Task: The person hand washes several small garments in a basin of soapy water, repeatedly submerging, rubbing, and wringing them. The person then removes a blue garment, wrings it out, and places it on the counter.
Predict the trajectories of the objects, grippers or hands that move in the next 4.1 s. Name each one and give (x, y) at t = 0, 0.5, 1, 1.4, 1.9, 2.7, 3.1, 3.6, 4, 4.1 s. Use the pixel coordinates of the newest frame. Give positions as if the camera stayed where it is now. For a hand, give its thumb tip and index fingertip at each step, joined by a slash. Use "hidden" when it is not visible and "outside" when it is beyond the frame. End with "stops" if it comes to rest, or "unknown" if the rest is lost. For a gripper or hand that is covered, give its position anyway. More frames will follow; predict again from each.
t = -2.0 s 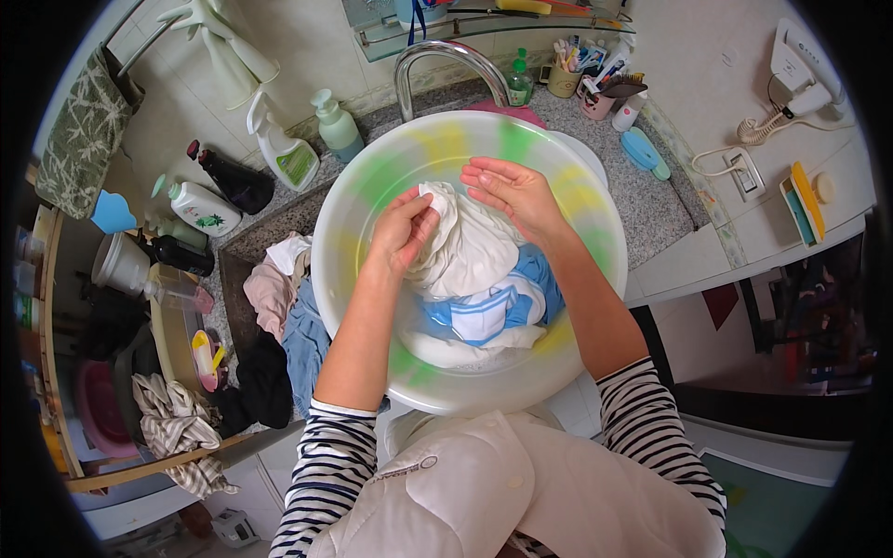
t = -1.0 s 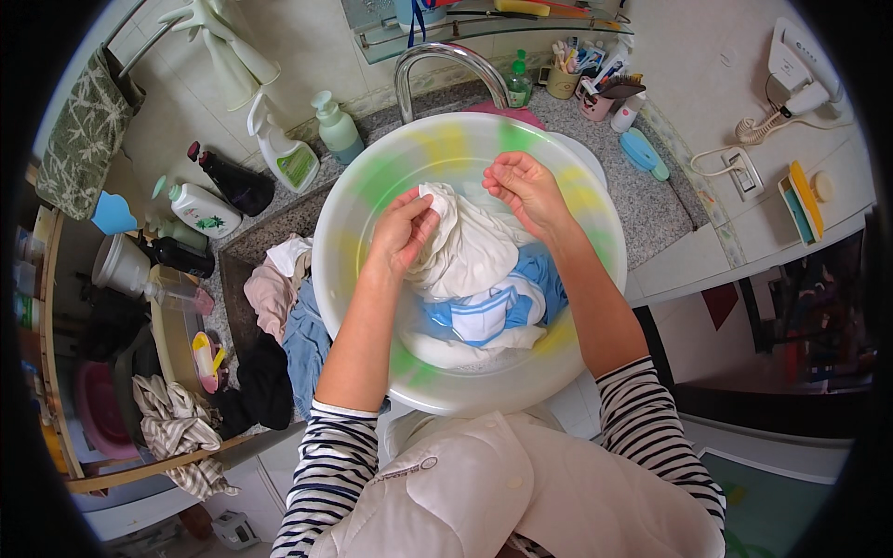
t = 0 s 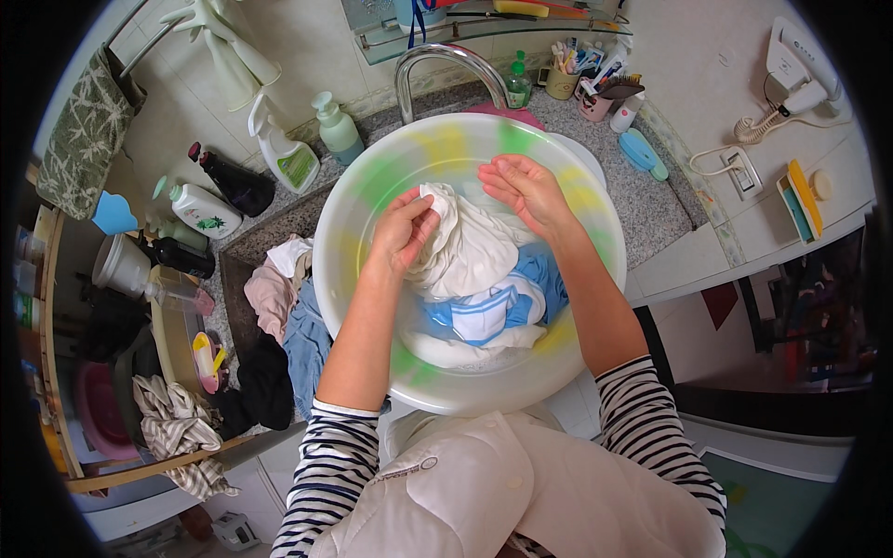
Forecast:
white garment: (465, 248) (465, 249) (466, 249) (464, 249) (467, 253) (477, 240) (473, 257) (463, 268) stops
left hand: (429, 197)/(430, 189) (428, 197)/(431, 189) (427, 197)/(429, 189) (424, 198)/(426, 188) (435, 204)/(451, 188) (414, 194)/(401, 201) (405, 289)/(413, 279) (402, 359)/(404, 348) (400, 345)/(409, 331) (395, 333)/(406, 320)
right hand: (502, 161)/(491, 161) (511, 157)/(490, 162) (507, 159)/(496, 161) (576, 118)/(574, 111) (484, 193)/(479, 178) (581, 216)/(583, 206) (524, 264)/(538, 246) (547, 228)/(542, 219) (556, 209)/(551, 195) (548, 209)/(544, 197)

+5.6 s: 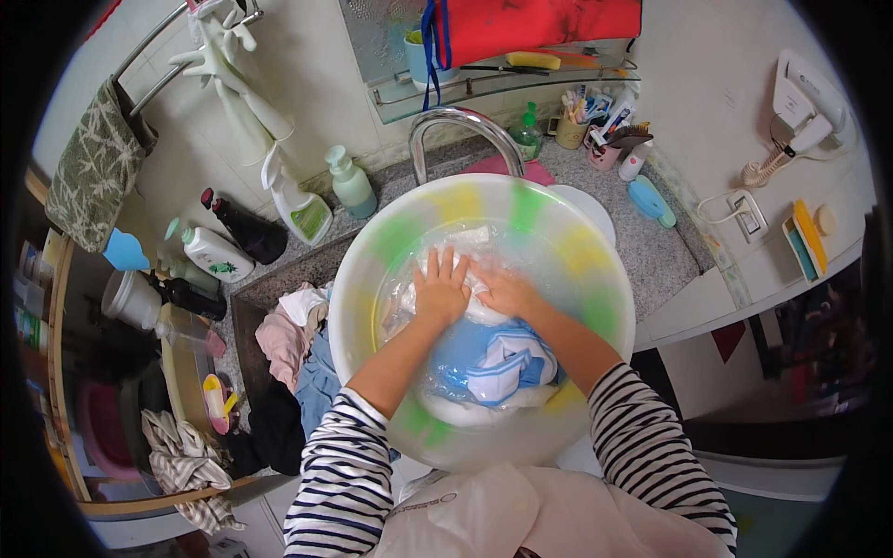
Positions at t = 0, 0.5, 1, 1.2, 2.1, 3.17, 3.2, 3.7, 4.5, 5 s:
white garment: (440, 289) (465, 264) (477, 178) (483, 164) (504, 313) (441, 323) (447, 328) (448, 339) (447, 342) (449, 347)
left hand: (462, 286)/(464, 256) (427, 234)/(416, 203) outside outside (430, 314)/(426, 281) (410, 335)/(412, 315) (413, 343)/(411, 318) (468, 309)/(466, 296) (390, 271)/(404, 269) (386, 242)/(404, 245)
right hand: (481, 294)/(471, 264) (512, 201)/(514, 203) (527, 246)/(523, 193) (471, 270)/(481, 198) (520, 271)/(511, 273) (490, 315)/(488, 305) (499, 307)/(497, 297) (503, 317)/(489, 296) (513, 205)/(509, 202) (557, 236)/(537, 234)

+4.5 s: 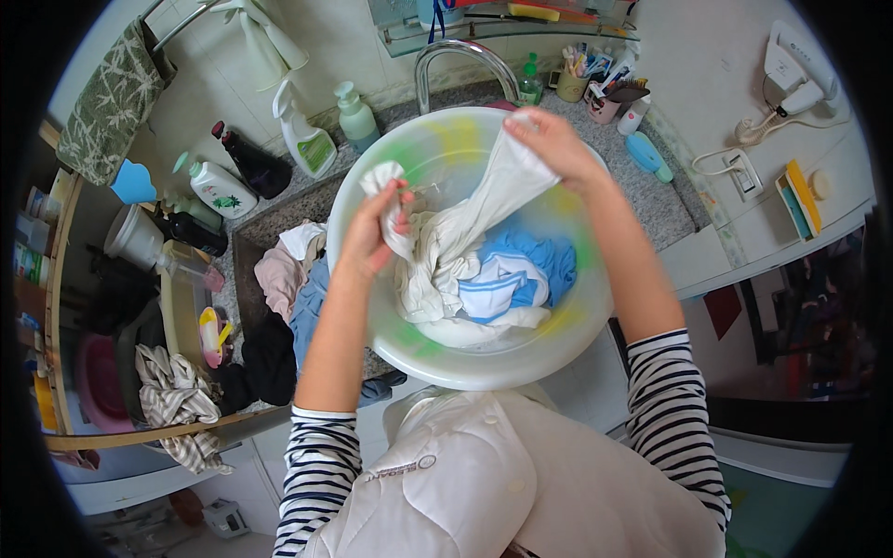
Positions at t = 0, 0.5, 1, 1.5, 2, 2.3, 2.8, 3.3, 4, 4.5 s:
white garment: (441, 254) (442, 257) (446, 250) (420, 230) (447, 255) stops
left hand: (389, 183)/(402, 184) (386, 153)/(403, 159) outside (483, 210)/(479, 192) (467, 189)/(471, 200) (462, 195)/(471, 203) (458, 209)/(462, 207) (449, 193)/(453, 196) (437, 202)/(437, 207) (434, 205)/(443, 188)
right hand: (507, 125)/(504, 124) (548, 153)/(529, 151) (647, 24)/(650, 4) (511, 216)/(505, 207) (499, 162)/(505, 165) (485, 215)/(468, 197) (478, 201)/(480, 198) (506, 182)/(507, 182) (522, 210)/(514, 193) (489, 216)/(475, 205)

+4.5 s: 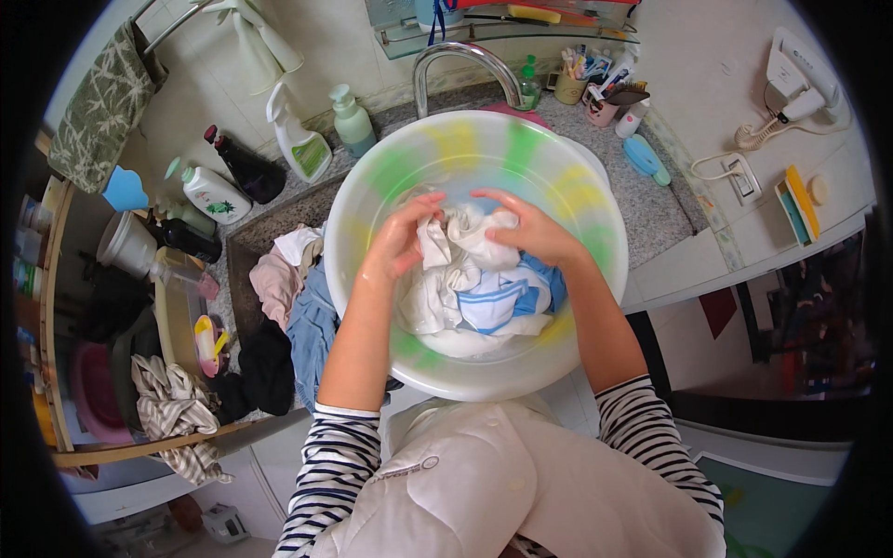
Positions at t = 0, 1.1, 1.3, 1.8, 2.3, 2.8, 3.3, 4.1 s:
white garment: (446, 265) (446, 269) (440, 279) (441, 268) (443, 262) (430, 253) (406, 257) (426, 254)
left hand: (433, 212)/(443, 195) (439, 215)/(434, 190) (472, 219)/(463, 224) (415, 212)/(424, 202) (403, 222)/(427, 226) (427, 238)/(439, 232) (380, 244)/(389, 220) (420, 243)/(422, 222)
right hand: (491, 225)/(476, 213) (476, 217)/(470, 222) (471, 229)/(466, 223) (508, 213)/(507, 208) (512, 200)/(506, 183) (471, 236)/(455, 196) (406, 209)/(375, 184) (217, 342)/(219, 334)

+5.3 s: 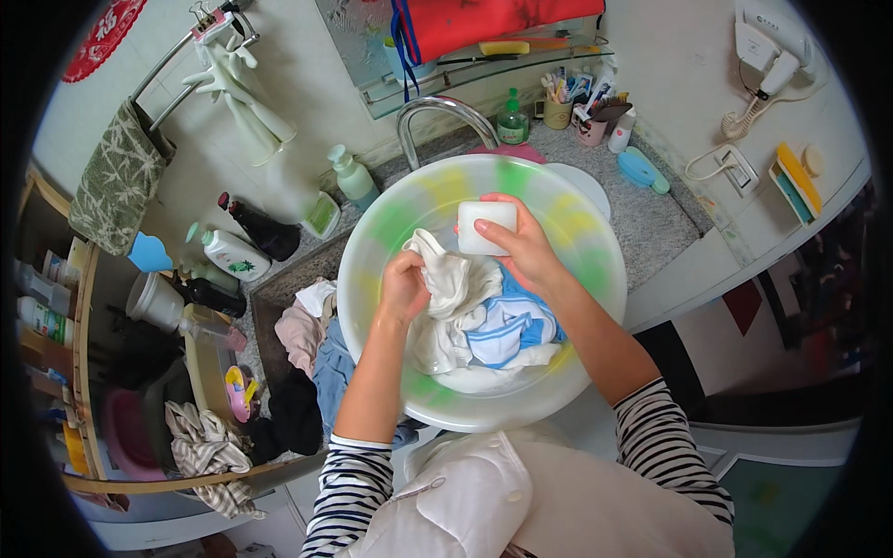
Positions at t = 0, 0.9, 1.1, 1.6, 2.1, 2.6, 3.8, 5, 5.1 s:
white garment: (449, 296) (449, 320) (449, 311) (450, 304) (452, 306) (450, 306) (451, 313) (453, 304) (452, 305)
white soap bar: (487, 227) (471, 257) (487, 248) (479, 239) (476, 236) (474, 248) (478, 262) (471, 255) (471, 256)
left hand: (421, 260)/(434, 240) (444, 272)/(460, 244) (435, 273)/(453, 246) (451, 260)/(451, 238) (462, 262)/(458, 244) (462, 266)/(458, 244) (463, 267)/(463, 255) (452, 260)/(454, 251) (454, 260)/(457, 249)
right hand: (482, 225)/(484, 202) (472, 257)/(464, 230) (487, 244)/(480, 221) (475, 250)/(484, 211) (476, 242)/(478, 211) (475, 260)/(468, 228) (519, 212)/(523, 231) (612, 245)/(591, 232) (582, 244)/(569, 238)

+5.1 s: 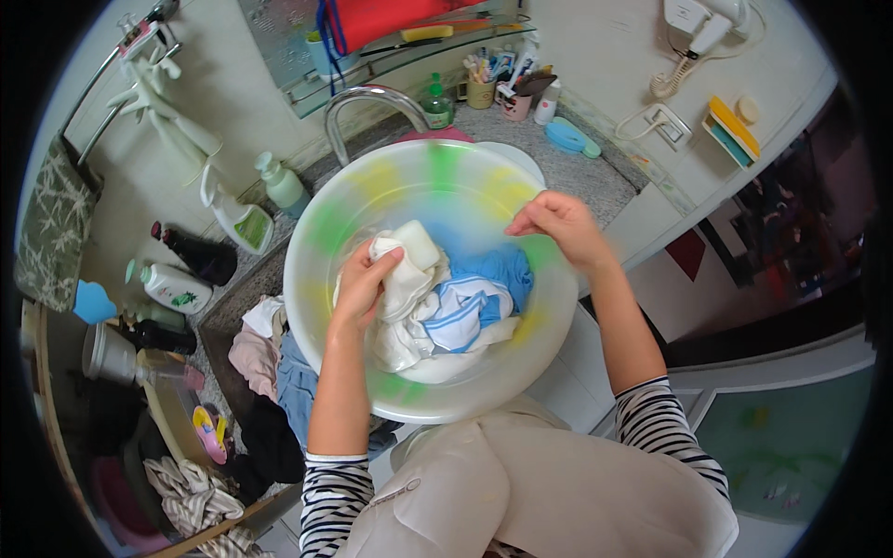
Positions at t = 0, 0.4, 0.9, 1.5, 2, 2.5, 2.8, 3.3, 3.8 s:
white garment: (405, 297) (396, 329) (398, 309) (398, 326) (400, 330) (398, 291) (397, 291) (407, 289) (406, 302)
white soap bar: (416, 244) hidden hidden hidden hidden hidden hidden hidden (389, 236)
left hand: (399, 250)/(400, 239) (350, 235)/(375, 229) (398, 243)/(393, 229) (376, 237)/(402, 234) (343, 240)/(371, 220) (367, 261)/(373, 221) (367, 246)/(371, 226) (386, 243)/(395, 233) (385, 254)/(391, 233)
right hand: (528, 214)/(512, 210) (366, 250)/(360, 235) (397, 220)/(390, 224) (368, 238)/(364, 227) (343, 241)/(345, 218) (407, 219)/(397, 225) (400, 227)/(403, 234) (454, 171)/(454, 174) (402, 222)/(394, 226)

